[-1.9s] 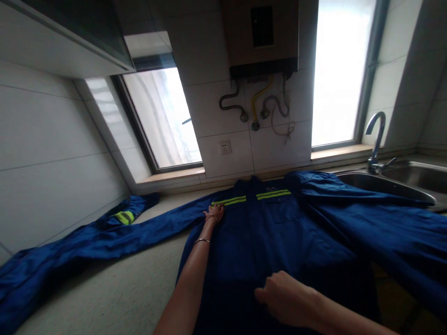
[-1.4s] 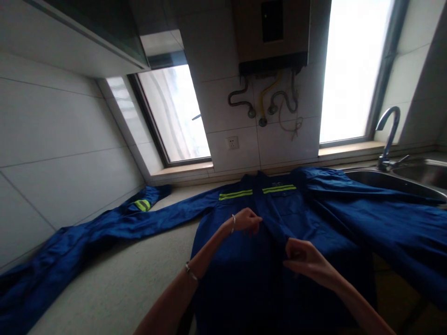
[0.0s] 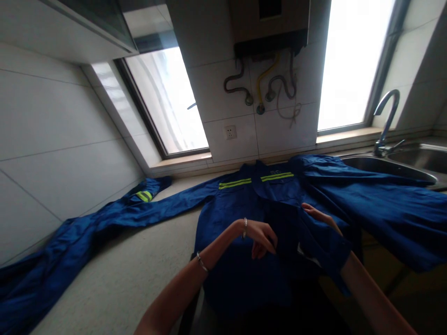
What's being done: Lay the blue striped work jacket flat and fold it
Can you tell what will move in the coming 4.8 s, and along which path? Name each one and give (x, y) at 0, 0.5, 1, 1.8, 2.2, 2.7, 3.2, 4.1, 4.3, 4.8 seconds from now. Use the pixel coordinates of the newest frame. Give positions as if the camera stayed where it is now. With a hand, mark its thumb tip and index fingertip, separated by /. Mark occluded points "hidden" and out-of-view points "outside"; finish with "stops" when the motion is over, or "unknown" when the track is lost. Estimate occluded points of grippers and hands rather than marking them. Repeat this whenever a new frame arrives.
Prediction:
blue work jacket with yellow chest stripes: (271, 234) (267, 228) (263, 217) (259, 217) (259, 216) (258, 217) (258, 215) stops
left hand: (276, 259)/(274, 258) (260, 204)/(260, 207) (257, 195)/(255, 188) (256, 195)/(252, 190) (259, 195)/(251, 189) (248, 188)/(248, 187) (247, 180)/(248, 181) (245, 174)/(246, 172) (248, 176)/(247, 172) (249, 176)/(252, 174)
right hand: (307, 211)/(300, 209) (278, 266)/(267, 250) (265, 222)/(262, 226) (253, 177)/(255, 178) (251, 176)/(250, 176) (255, 173)/(253, 173) (257, 176)/(252, 172) (256, 176)/(253, 175) stops

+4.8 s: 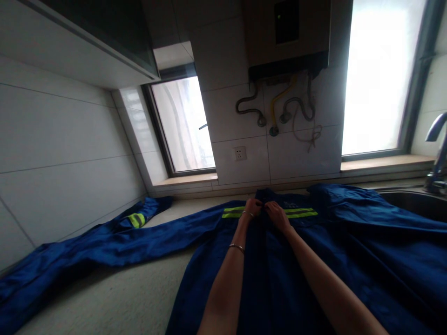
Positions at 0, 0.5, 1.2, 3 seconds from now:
right hand: (266, 209)/(264, 209) (276, 211)/(274, 213) (276, 204)/(272, 207) (283, 211)/(284, 204)

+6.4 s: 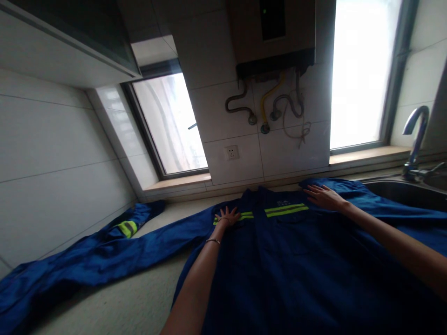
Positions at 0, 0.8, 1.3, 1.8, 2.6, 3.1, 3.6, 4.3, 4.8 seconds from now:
blue work jacket with yellow chest stripes: (265, 264) (268, 274) (267, 271) (268, 271) (269, 268) (269, 267) (270, 268) (270, 268) (271, 274)
left hand: (241, 213)/(236, 207) (282, 232)/(281, 222) (297, 240)/(292, 226) (298, 240)/(297, 228) (291, 216)/(291, 217) (290, 213)/(288, 215) (290, 213)/(290, 208) (289, 217)/(291, 215) (257, 218)/(260, 213)
right hand: (310, 199)/(305, 190) (302, 225)/(296, 223) (298, 216)/(294, 216) (297, 218)/(293, 217) (297, 208)/(294, 208) (297, 209)/(293, 208) (298, 215)/(294, 209) (299, 219)/(294, 217) (295, 221)/(289, 217)

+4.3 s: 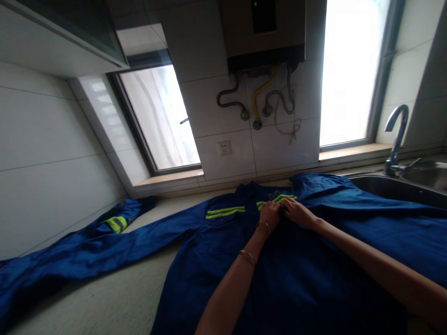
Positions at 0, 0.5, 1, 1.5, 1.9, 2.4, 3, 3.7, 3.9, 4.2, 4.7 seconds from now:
left hand: (277, 210)/(279, 208) (246, 212)/(250, 207) (219, 225)/(223, 221) (216, 213)/(218, 210) (216, 212)/(218, 209) (219, 213)/(221, 212) unknown
right hand: (287, 211)/(282, 209) (282, 213)/(277, 210) (230, 224)/(226, 225) (226, 222)/(221, 221) (224, 224)/(223, 224) (224, 217)/(224, 216) (225, 214)/(225, 215) (228, 215)/(225, 215) (229, 215)/(225, 214) (229, 216)/(225, 215) (263, 200)/(264, 199)

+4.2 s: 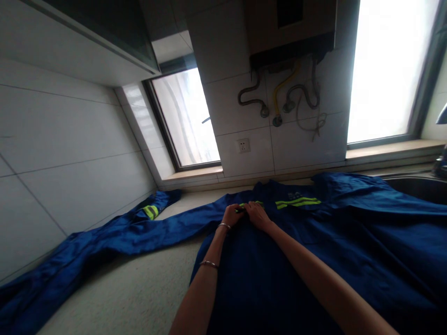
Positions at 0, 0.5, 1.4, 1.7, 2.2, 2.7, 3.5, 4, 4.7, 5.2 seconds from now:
blue work jacket with yellow chest stripes: (272, 256) (273, 256) (276, 260) (281, 266) (281, 274) (283, 273) (287, 281) (288, 284) (289, 283) (289, 290)
left hand: (242, 213)/(244, 210) (243, 212)/(242, 211) (258, 220)/(255, 209) (255, 221)/(257, 211) unknown
right hand: (250, 210)/(246, 209) (283, 197)/(285, 196) (302, 205)/(299, 196) (306, 224)/(305, 211) (314, 223)/(310, 212) outside outside outside/(347, 290) outside/(358, 303) (338, 326)/(328, 305)

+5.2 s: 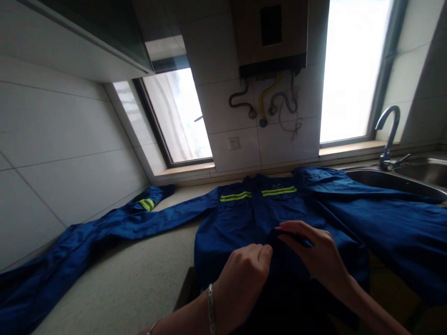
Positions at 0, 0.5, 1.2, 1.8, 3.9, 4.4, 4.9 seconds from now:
blue work jacket with yellow chest stripes: (265, 242) (267, 242) (266, 241) (266, 241) (262, 232) stops
left hand: (261, 260)/(271, 260) (269, 253)/(272, 255) (270, 251)/(273, 253) (268, 253)/(275, 250) (208, 259)/(207, 271) unknown
right hand: (283, 236)/(280, 229) (286, 247)/(280, 241) (287, 249)/(280, 243) (288, 256)/(281, 247) unknown

